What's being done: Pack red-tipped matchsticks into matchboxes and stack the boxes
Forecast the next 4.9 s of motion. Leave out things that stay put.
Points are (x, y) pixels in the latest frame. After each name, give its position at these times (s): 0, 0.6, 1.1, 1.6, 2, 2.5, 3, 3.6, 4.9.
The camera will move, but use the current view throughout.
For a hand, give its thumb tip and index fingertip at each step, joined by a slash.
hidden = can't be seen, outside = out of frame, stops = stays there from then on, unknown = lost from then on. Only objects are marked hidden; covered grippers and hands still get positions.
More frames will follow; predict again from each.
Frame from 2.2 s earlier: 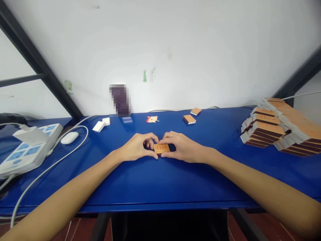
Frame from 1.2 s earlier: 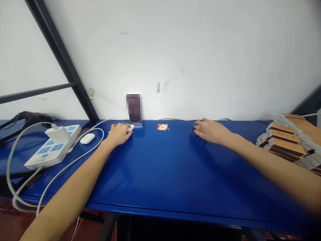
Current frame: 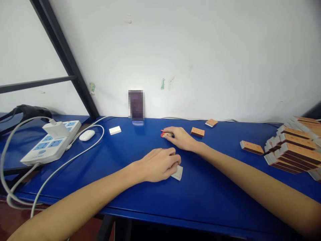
bunch of red-tipped matchsticks: (167, 135) (170, 142) stops
left hand: (176, 165)/(177, 166) (161, 136)/(155, 143) (165, 146)/(168, 146) (165, 147)/(168, 149) (163, 146)/(167, 145) (164, 147)/(168, 147) (164, 147)/(169, 148) (168, 150)/(169, 148) (162, 145)/(167, 144)
right hand: (166, 136)/(161, 133) (177, 143)/(175, 143) (177, 147)/(176, 149) (177, 147)/(176, 149) (177, 147)/(177, 149) (176, 145)/(175, 148) (174, 145)/(175, 148) (180, 144)/(181, 147) (176, 144)/(173, 147)

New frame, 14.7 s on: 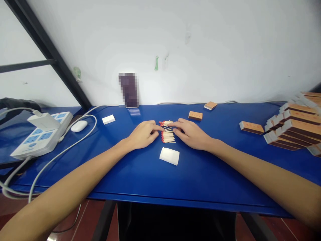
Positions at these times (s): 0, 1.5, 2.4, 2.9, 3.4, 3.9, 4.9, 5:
right hand: (174, 128)/(165, 125) (171, 121)/(169, 123) (172, 125)/(174, 128) (173, 129)/(170, 130) (175, 127)/(168, 129) (175, 129)/(170, 132) (174, 128)/(168, 129) (174, 127)/(168, 129)

